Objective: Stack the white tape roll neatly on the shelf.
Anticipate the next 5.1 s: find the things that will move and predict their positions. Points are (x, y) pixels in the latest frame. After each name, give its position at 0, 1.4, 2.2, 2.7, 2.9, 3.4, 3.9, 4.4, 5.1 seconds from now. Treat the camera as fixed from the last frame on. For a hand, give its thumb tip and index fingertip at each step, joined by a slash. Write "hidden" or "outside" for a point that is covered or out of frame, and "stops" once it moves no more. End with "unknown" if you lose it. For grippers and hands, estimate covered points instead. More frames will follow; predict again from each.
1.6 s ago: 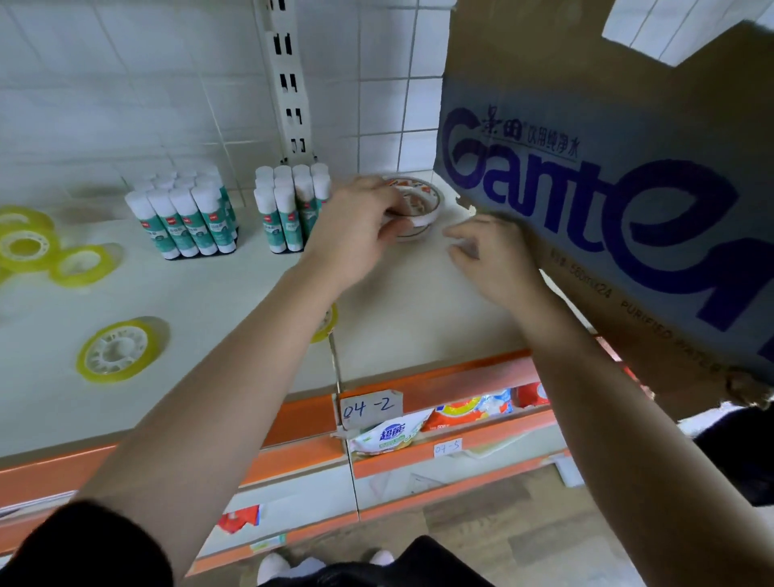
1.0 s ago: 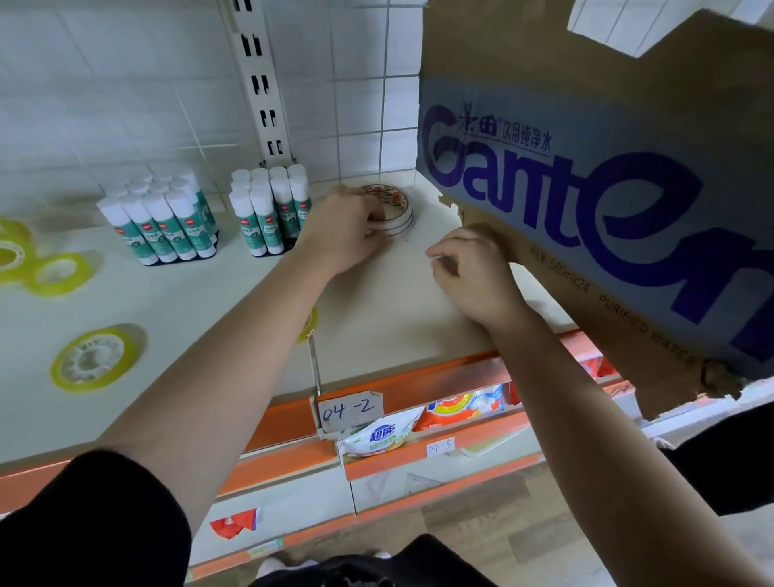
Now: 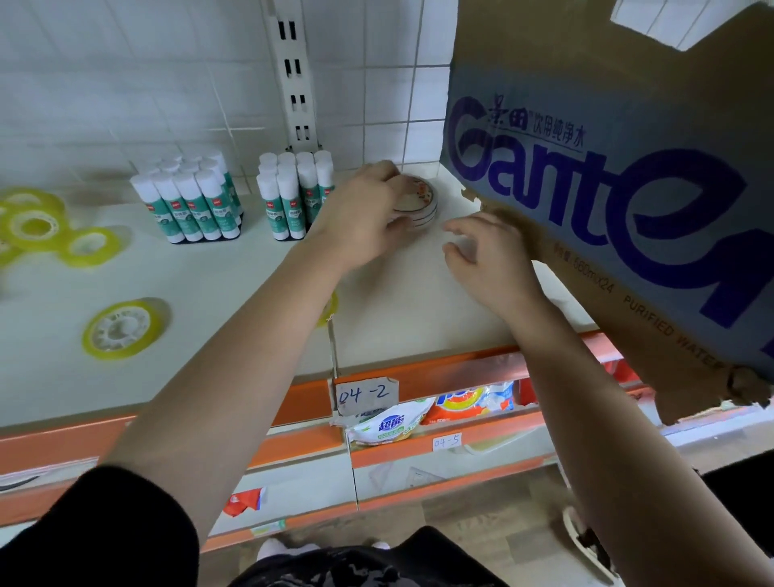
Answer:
white tape roll: hidden outside outside outside outside outside (165, 267) (403, 209) (401, 184)
white tape roll: hidden hidden outside outside outside outside (64, 250) (275, 222) (300, 214)
left hand: (407, 222)/(408, 190) outside outside outside outside outside (46, 301)/(52, 292) (270, 257)/(268, 253) (308, 246)/(299, 239)
right hand: (450, 240)/(444, 221) outside outside outside outside outside (201, 304)/(213, 295) (411, 231)/(419, 230) (408, 206)/(406, 204)

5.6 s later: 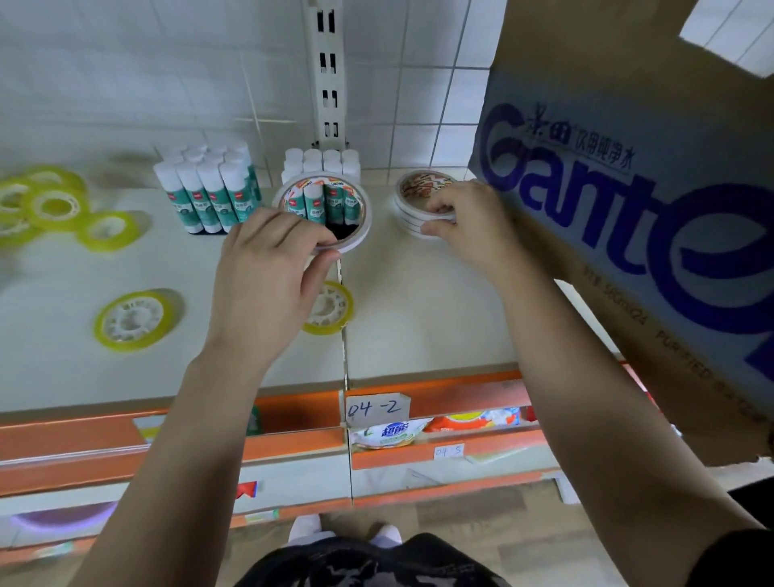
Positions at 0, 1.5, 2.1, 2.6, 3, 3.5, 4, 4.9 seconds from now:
white tape roll: (322, 213) (439, 178) (438, 189) (436, 189) (438, 188) (430, 187) stops
left hand: (328, 247)/(321, 241) (431, 202)/(429, 197) (430, 209)/(435, 197) (435, 215)/(431, 200) (440, 214)/(435, 202) (386, 203)/(383, 179) outside outside
right hand: (419, 231)/(428, 216) (466, 261)/(458, 253) (466, 261)/(459, 256) (467, 260)/(459, 254) (467, 261)/(459, 255) (440, 221)/(433, 210) (84, 235)/(78, 215) outside

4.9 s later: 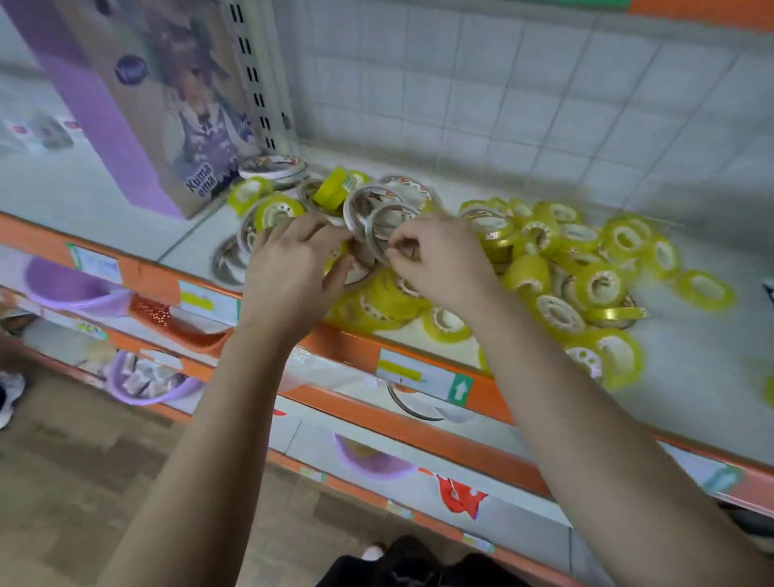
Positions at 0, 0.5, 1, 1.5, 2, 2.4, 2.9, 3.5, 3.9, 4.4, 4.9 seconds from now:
white tape roll: (395, 231) (395, 230) (416, 180) (504, 193) (649, 222) outside outside outside outside stops
white tape roll: (373, 211) (373, 211) (373, 211) (386, 212) (521, 180) outside outside outside outside outside outside
left hand: (345, 255)/(341, 239) (332, 234)/(335, 224) (365, 238)/(365, 233) (389, 241)/(380, 231) (523, 217)/(509, 210) outside/(772, 291) outside outside outside outside outside
right hand: (389, 249)/(390, 250) (371, 250)/(379, 247) (404, 208)/(413, 204) (485, 223)/(496, 218) (634, 257)/(637, 248) outside outside outside outside outside outside

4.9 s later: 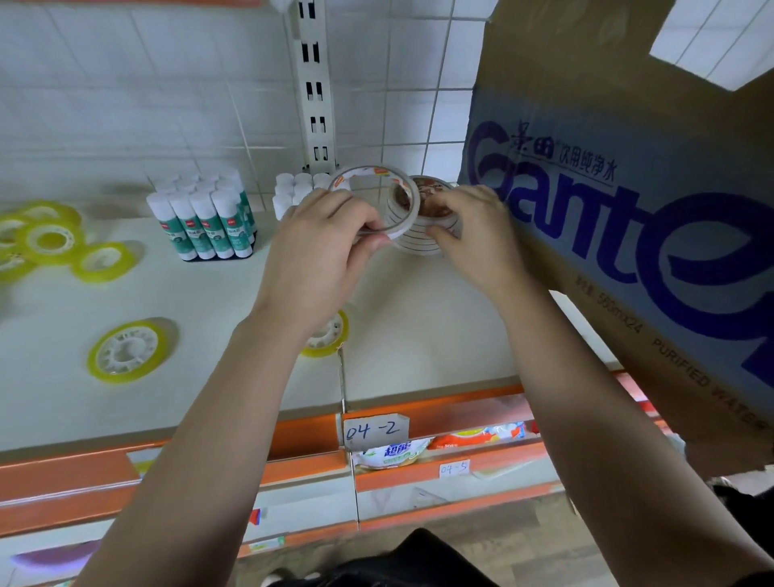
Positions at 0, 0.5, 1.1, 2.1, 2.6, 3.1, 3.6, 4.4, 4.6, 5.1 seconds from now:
white tape roll: (374, 203) (427, 191) stops
left hand: (383, 234)/(371, 229) (431, 214)/(423, 210) (439, 211)/(424, 210) (420, 210)/(422, 191) (161, 260)/(160, 240) outside outside outside outside outside
right hand: (429, 228)/(430, 205) (470, 268)/(464, 266) (466, 274)/(459, 269) (457, 251)/(454, 235) (260, 237)/(250, 220) outside outside outside outside outside

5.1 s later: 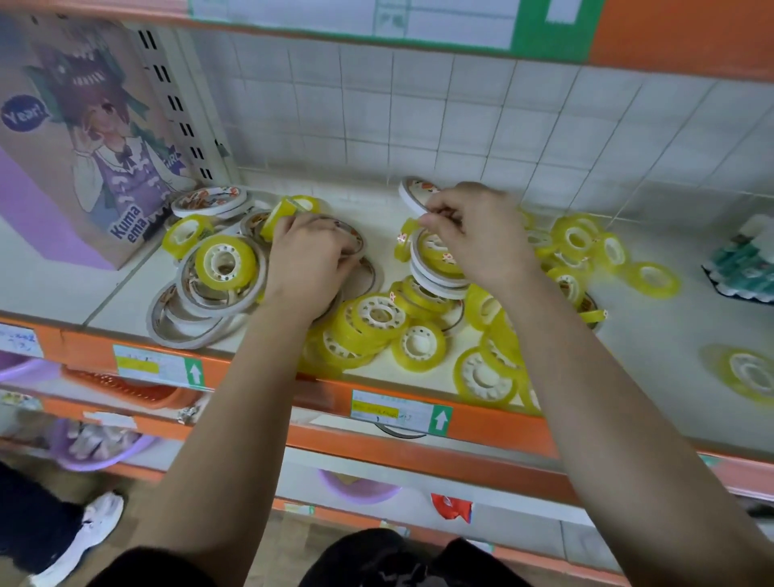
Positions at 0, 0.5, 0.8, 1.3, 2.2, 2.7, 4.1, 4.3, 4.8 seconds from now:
white tape roll: (426, 198) (516, 217) (653, 240) outside outside outside outside outside hidden
white tape roll: (335, 240) (392, 206) (537, 219) outside outside outside outside outside outside
left hand: (356, 256)/(356, 249) (404, 236)/(397, 230) (551, 257)/(540, 244) outside outside outside outside outside outside
right hand: (419, 214)/(423, 213) (517, 237)/(517, 232) (660, 265)/(655, 261) outside outside outside outside outside outside

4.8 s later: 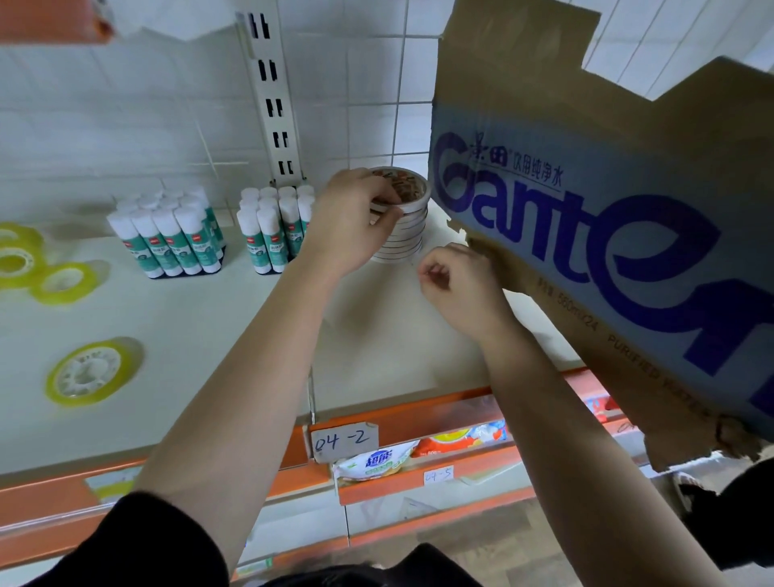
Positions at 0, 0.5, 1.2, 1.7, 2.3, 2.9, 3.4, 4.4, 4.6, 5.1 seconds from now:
left hand: (396, 211)/(389, 207) (394, 221)/(388, 205) (412, 211)/(396, 211) (413, 211)/(396, 208) (346, 206)/(340, 187) outside outside outside outside outside
right hand: (427, 279)/(422, 277) (426, 276)/(422, 274) (425, 276)/(421, 270) (425, 276)/(421, 269) (395, 234)/(391, 222) outside outside outside outside outside

